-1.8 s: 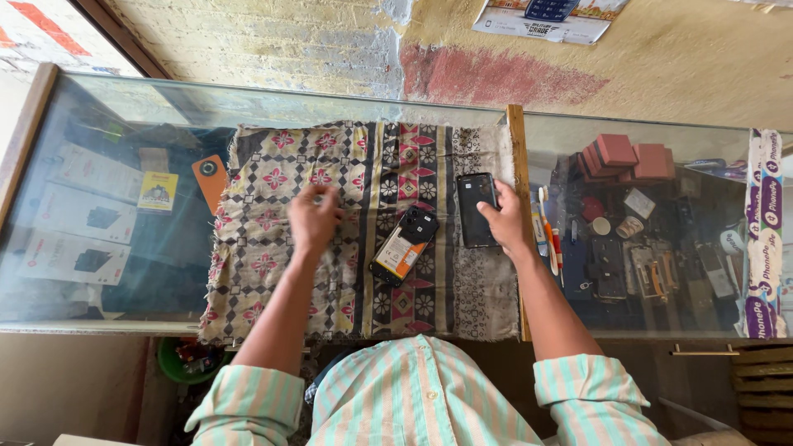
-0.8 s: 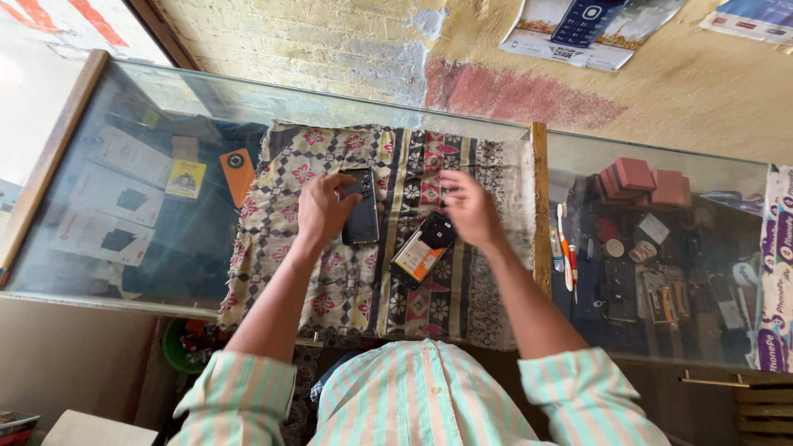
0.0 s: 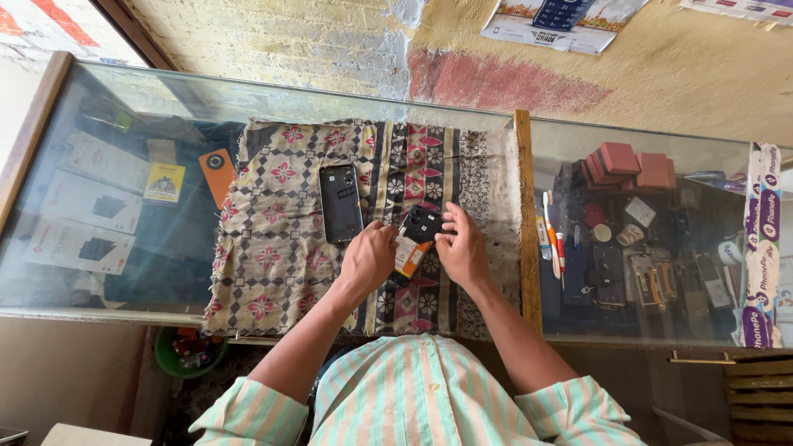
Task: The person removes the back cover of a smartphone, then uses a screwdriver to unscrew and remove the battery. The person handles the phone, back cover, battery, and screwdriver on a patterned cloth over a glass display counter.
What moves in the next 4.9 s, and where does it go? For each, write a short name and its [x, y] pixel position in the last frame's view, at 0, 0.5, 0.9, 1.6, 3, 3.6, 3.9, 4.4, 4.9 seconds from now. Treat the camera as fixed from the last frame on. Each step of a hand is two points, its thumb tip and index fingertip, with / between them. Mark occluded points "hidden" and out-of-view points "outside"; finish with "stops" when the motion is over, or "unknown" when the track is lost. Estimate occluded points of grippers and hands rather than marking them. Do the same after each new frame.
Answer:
red and white screwdriver: [560, 251] [560, 251] [560, 251] [559, 253] [459, 268] [460, 271] [451, 274] stops
left hand: [393, 241]/[394, 231] [384, 287]/[392, 259] [380, 294]/[407, 274] [402, 280]/[411, 258] [420, 311]/[434, 282] [421, 309]/[434, 283] [422, 309]/[435, 283] [421, 289]/[423, 259] [421, 286]/[418, 244]
right hand: [435, 229]/[450, 197] [398, 291]/[439, 222] [429, 285]/[445, 233] [555, 256]/[567, 252] [459, 273]/[475, 253] [458, 277]/[472, 259] [448, 277]/[457, 267] [447, 278]/[451, 266] [449, 279]/[449, 266]

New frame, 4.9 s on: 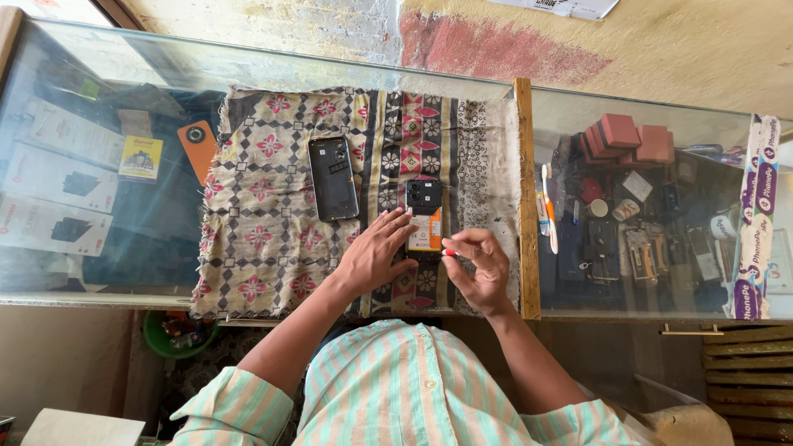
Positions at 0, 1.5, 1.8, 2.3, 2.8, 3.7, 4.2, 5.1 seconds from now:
red and white screwdriver: [449, 253] [445, 245] [453, 242] [452, 243] [450, 244] [448, 237] [445, 235] [434, 246]
left hand: [417, 264]/[414, 221] [443, 250]/[445, 236] [424, 251]/[426, 238] [401, 266]/[404, 246] [398, 272]/[413, 260] stops
right hand: [447, 257]/[447, 244] [446, 254]/[443, 237] [455, 246]/[456, 224] [454, 247]/[455, 223] [450, 250]/[454, 225] [443, 243]/[452, 218] [440, 242]/[448, 218] [433, 247]/[424, 233]

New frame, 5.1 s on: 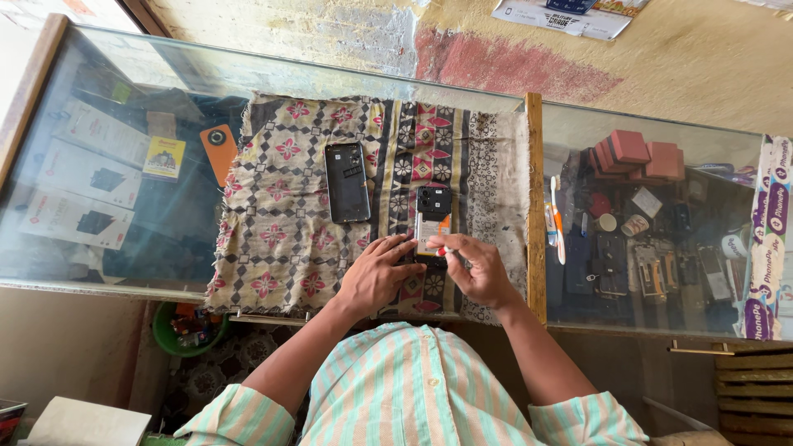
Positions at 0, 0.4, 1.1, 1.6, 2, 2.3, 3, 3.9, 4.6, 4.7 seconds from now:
left hand: [400, 279]/[423, 266] [402, 280]/[424, 266] [408, 272]/[420, 259] [430, 256]/[436, 244] [435, 254]/[440, 243] [419, 246]/[427, 236] [416, 267]/[413, 237] stops
right hand: [441, 253]/[433, 238] [436, 253]/[431, 233] [432, 256]/[427, 234] [437, 249]/[433, 227] [435, 251]/[433, 231] [439, 255]/[434, 235] [443, 250]/[442, 227] [431, 247]/[430, 224] stops

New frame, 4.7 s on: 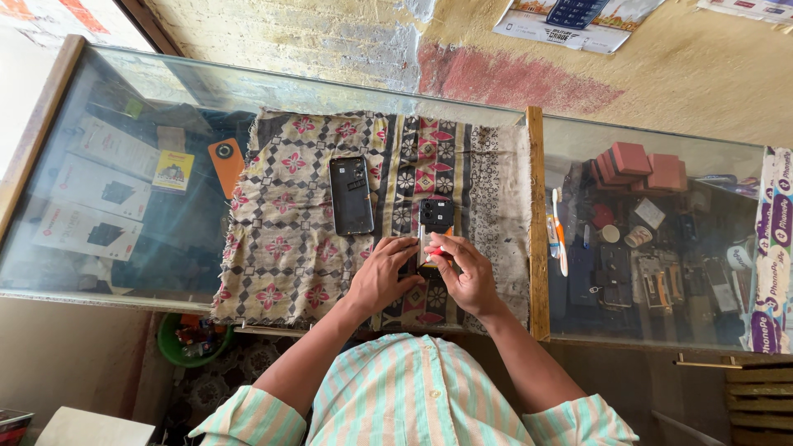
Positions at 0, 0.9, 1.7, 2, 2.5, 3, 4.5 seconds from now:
red and white screwdriver: [435, 251] [424, 257] [432, 253] [426, 262] [427, 260] [433, 258] [452, 253]
right hand: [433, 258]/[433, 234] [422, 264]/[416, 244] [423, 262]/[422, 241] [421, 267]/[417, 252] [421, 266]/[419, 251] [421, 267]/[425, 242] [446, 262]/[451, 235]

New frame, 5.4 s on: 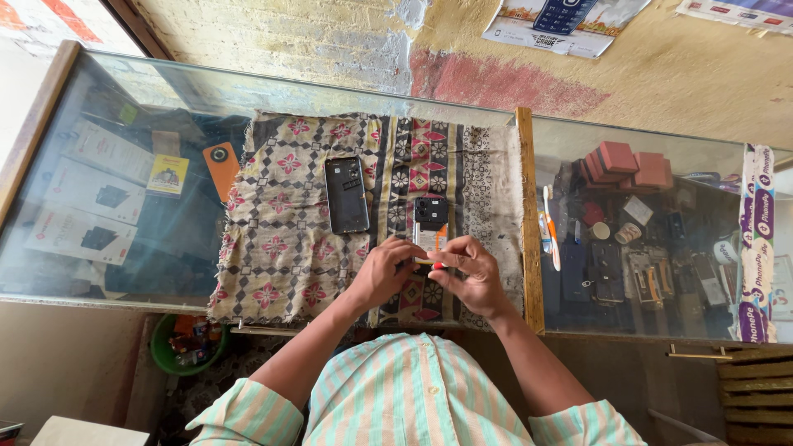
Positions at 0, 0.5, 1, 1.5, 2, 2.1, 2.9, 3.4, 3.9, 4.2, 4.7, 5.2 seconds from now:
red and white screwdriver: [437, 265] [438, 261] [439, 257] [441, 253] [437, 262] [439, 259] [439, 261] [438, 262] [457, 254] stops
left hand: [414, 267]/[423, 254] [424, 270]/[428, 263] [433, 271]/[432, 252] [432, 270]/[432, 253] [433, 268]/[437, 251] [431, 271]/[433, 254] [431, 270]/[435, 257] [432, 271]/[434, 260] [423, 277]/[430, 244] [412, 277]/[421, 246] stops
right hand: [433, 274]/[428, 256] [430, 269]/[424, 251] [434, 267]/[429, 253] [434, 267]/[427, 259] [437, 272]/[429, 257] [433, 269]/[426, 256] [442, 267]/[434, 251] [439, 272]/[433, 253] [453, 262]/[454, 241] [453, 264]/[454, 241] [452, 263]/[455, 240] [447, 266]/[448, 245]

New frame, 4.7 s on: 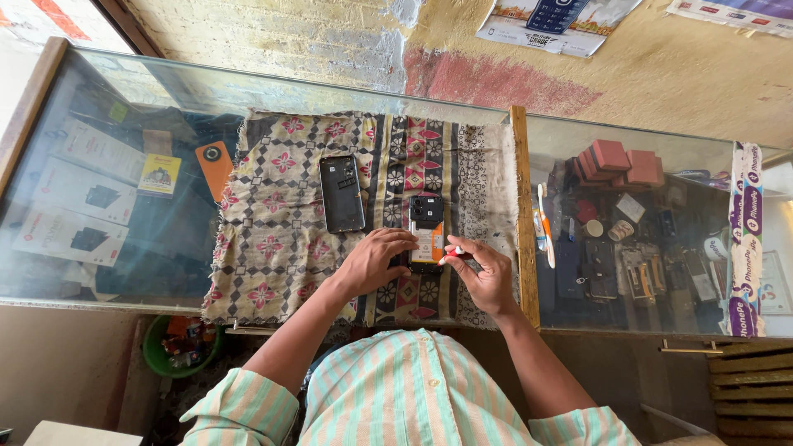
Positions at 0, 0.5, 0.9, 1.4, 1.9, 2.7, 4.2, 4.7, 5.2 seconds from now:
left hand: [407, 272]/[417, 245] [408, 273]/[416, 246] [408, 273]/[416, 246] [408, 273]/[416, 246] [409, 273]/[419, 246] [432, 264]/[439, 257] [435, 268]/[439, 253] stops
right hand: [448, 261]/[450, 238] [443, 264]/[443, 243] [443, 265]/[449, 243] [440, 266]/[440, 247] [433, 266]/[429, 246] [442, 270]/[430, 255] [440, 264]/[438, 249] [439, 263]/[437, 248] [440, 265]/[439, 239]

